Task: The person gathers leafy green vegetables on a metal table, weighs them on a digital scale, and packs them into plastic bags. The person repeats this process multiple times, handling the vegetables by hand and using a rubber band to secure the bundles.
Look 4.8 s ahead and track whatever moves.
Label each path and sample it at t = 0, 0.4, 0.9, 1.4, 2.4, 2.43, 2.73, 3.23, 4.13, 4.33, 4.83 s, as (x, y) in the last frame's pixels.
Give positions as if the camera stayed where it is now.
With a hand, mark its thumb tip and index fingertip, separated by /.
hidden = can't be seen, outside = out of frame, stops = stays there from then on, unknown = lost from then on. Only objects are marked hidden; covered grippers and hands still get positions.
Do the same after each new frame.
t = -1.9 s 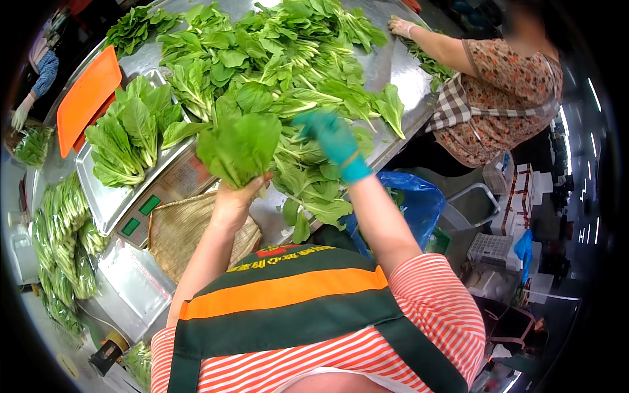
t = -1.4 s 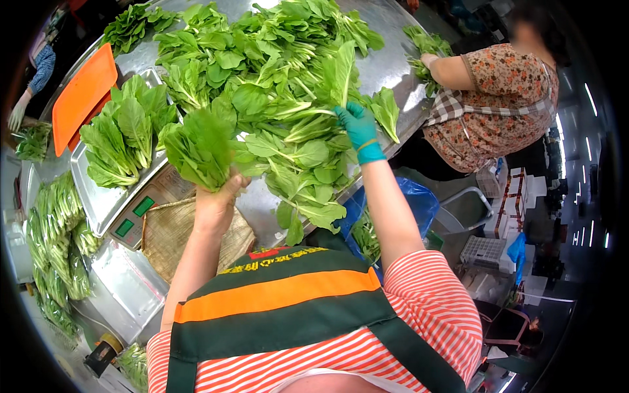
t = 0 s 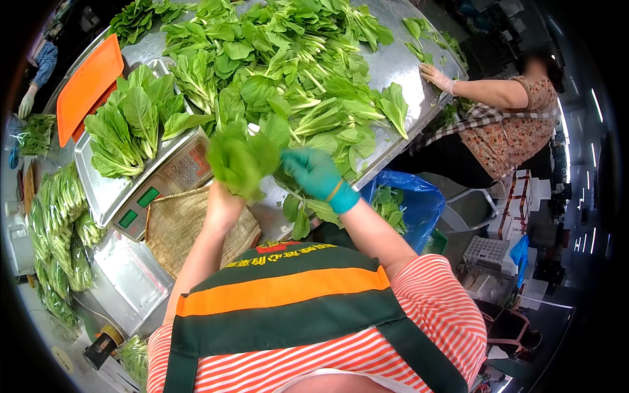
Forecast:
bunch of leafy greens: (241, 162) (219, 150) (221, 145) (249, 165) (220, 153) (232, 156) (204, 143) (216, 149) (226, 152) (220, 144) (217, 143)
left hand: (247, 185)/(242, 163) (241, 181)/(243, 160) (263, 166)/(253, 147) (255, 181)/(252, 163) (251, 172)/(246, 153) (248, 172)/(246, 154) (241, 162)/(232, 151) (256, 161)/(247, 145) (260, 178)/(251, 154) (255, 168)/(249, 146) (246, 167)/(245, 156)
right hand: (285, 160)/(282, 151) (309, 108)/(310, 102) (291, 152)/(280, 152) (288, 160)/(289, 163) (286, 133)/(284, 131) (295, 120)/(294, 116) (321, 101)/(321, 92) (291, 154)/(283, 146) (283, 149)/(284, 149) (308, 124)/(309, 122) (330, 116)/(325, 112)

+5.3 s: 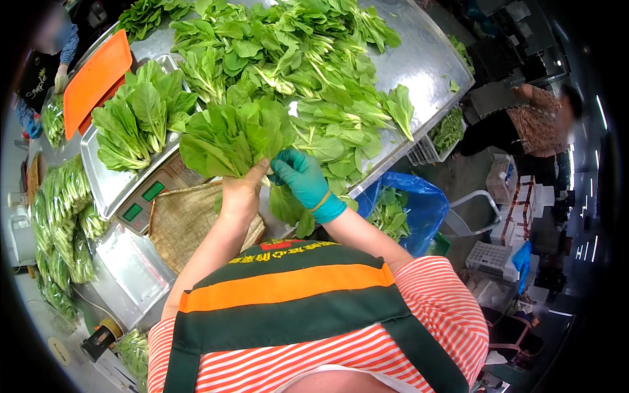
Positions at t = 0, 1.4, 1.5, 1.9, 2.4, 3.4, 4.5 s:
bunch of leafy greens: (236, 140) (230, 143) (236, 144) (222, 143) (229, 138) (278, 118) (176, 86)
left hand: (265, 161)/(255, 141) (268, 169)/(265, 153) (272, 174)/(267, 153) (251, 160)/(249, 150) (264, 158)/(251, 140) (280, 176)/(263, 133) (164, 103)/(133, 79)
right hand: (276, 161)/(273, 161) (299, 141)/(295, 133) (308, 142)/(302, 133) (330, 122)/(322, 115) (275, 159)/(275, 150) (282, 139)/(290, 116) (178, 93)/(189, 82)

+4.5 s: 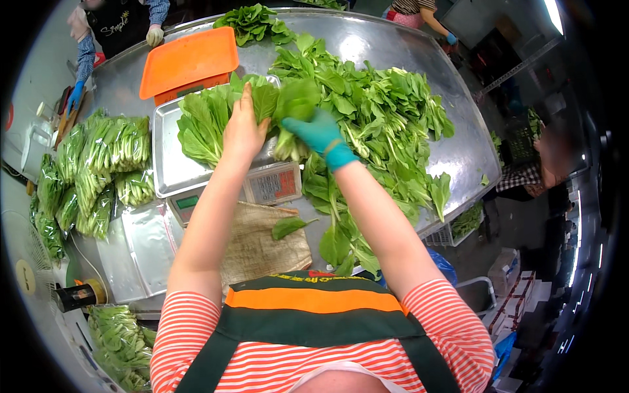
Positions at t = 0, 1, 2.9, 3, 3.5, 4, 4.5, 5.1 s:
bunch of leafy greens: (295, 116) (280, 121) stops
bunch of leafy greens: hidden hidden (316, 194) (300, 180) (311, 176) (297, 180) stops
left hand: (266, 121)/(247, 85) (264, 126)/(263, 116) (331, 207)/(330, 198) (324, 199)/(323, 194) (346, 200)/(341, 182) (329, 194)/(325, 185) (330, 200)/(325, 191) (327, 191)/(326, 189)
right hand: (288, 120)/(293, 114) (347, 143)/(348, 133) (384, 160)/(384, 162) (395, 170)/(390, 170) (350, 205)/(340, 209) (368, 190)/(359, 186) (362, 137)/(367, 142) (391, 166)/(381, 162)

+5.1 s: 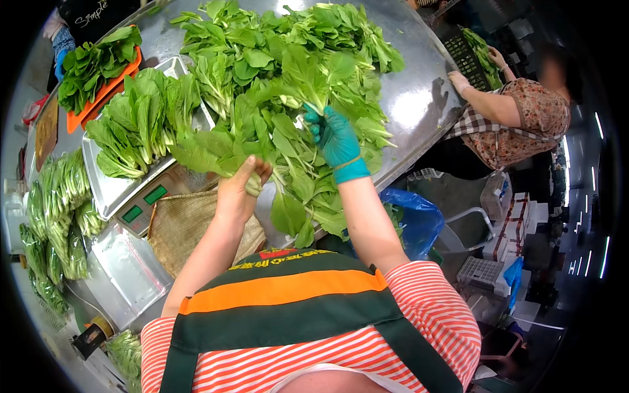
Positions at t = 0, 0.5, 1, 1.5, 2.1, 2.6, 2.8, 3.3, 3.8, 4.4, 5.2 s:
bunch of leafy greens: (218, 154) (232, 138) (218, 155) (216, 158) (224, 144) (217, 147) (232, 140) (217, 146) (241, 139) (256, 157) (242, 142)
left hand: (252, 159)/(252, 157) (264, 154)/(253, 135) (257, 157)/(252, 149) (251, 166)/(249, 164) (261, 154)/(257, 141) (248, 162)/(245, 152) (259, 163)/(258, 155) (254, 160)/(251, 150) (275, 159)/(263, 137) (269, 182)/(268, 165) (263, 164)/(252, 146)
right hand: (327, 109)/(313, 107) (277, 159)/(268, 159) (294, 137)/(281, 140) (284, 97)/(292, 94) (294, 137)/(281, 135) (288, 114)/(294, 113) (290, 107)/(297, 102) (337, 118)/(330, 117) (333, 145)/(325, 137) (315, 147)/(313, 141) (281, 171)/(273, 170)

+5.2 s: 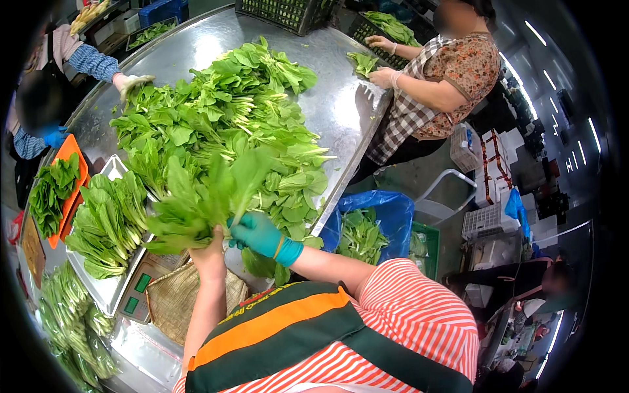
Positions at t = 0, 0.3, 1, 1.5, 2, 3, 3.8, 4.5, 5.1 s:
bunch of leafy greens: (192, 214) (190, 216) (186, 227) (175, 228) (175, 223) (172, 220) (192, 227) (175, 219) (172, 226)
left hand: (216, 227)/(202, 215) (221, 229)/(203, 214) (224, 234)/(222, 224) (206, 234)/(204, 229) (217, 232)/(210, 222) (209, 219)/(195, 206) (226, 237)/(217, 220) (204, 233)/(202, 222) (201, 233)/(200, 227)
right hand: (232, 227)/(227, 229) (228, 229)/(227, 232) (227, 158)/(224, 153) (249, 155)/(239, 167) (223, 168)/(226, 173) (241, 196)/(233, 195) (226, 188)/(223, 192) (253, 155)/(254, 158) (280, 162)/(280, 157)

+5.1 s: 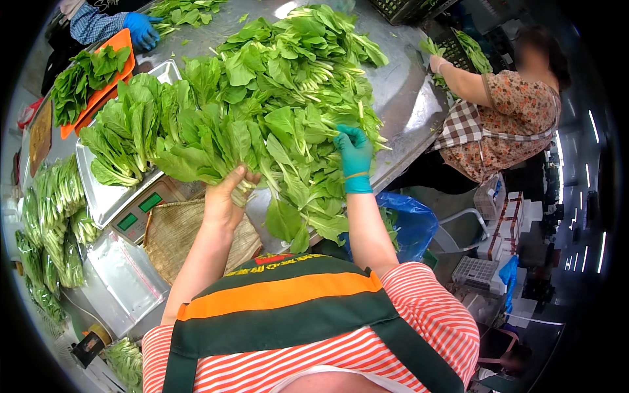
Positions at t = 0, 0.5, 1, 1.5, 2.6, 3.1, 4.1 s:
bunch of leafy greens: (211, 150) (215, 150) (227, 141) (259, 176) (258, 115) (223, 89) (289, 109)
left hand: (241, 168)/(240, 162) (246, 170)/(245, 164) (258, 165)/(249, 145) (275, 183)/(266, 160) (253, 167)/(221, 126) (171, 126)/(161, 133) (187, 77)/(175, 72)
right hand: (341, 130)/(341, 126) (307, 141)/(305, 143) (274, 168)/(267, 175) (296, 146)/(286, 146) (253, 139)/(257, 115) (219, 107)/(224, 92) (284, 125)/(292, 109)

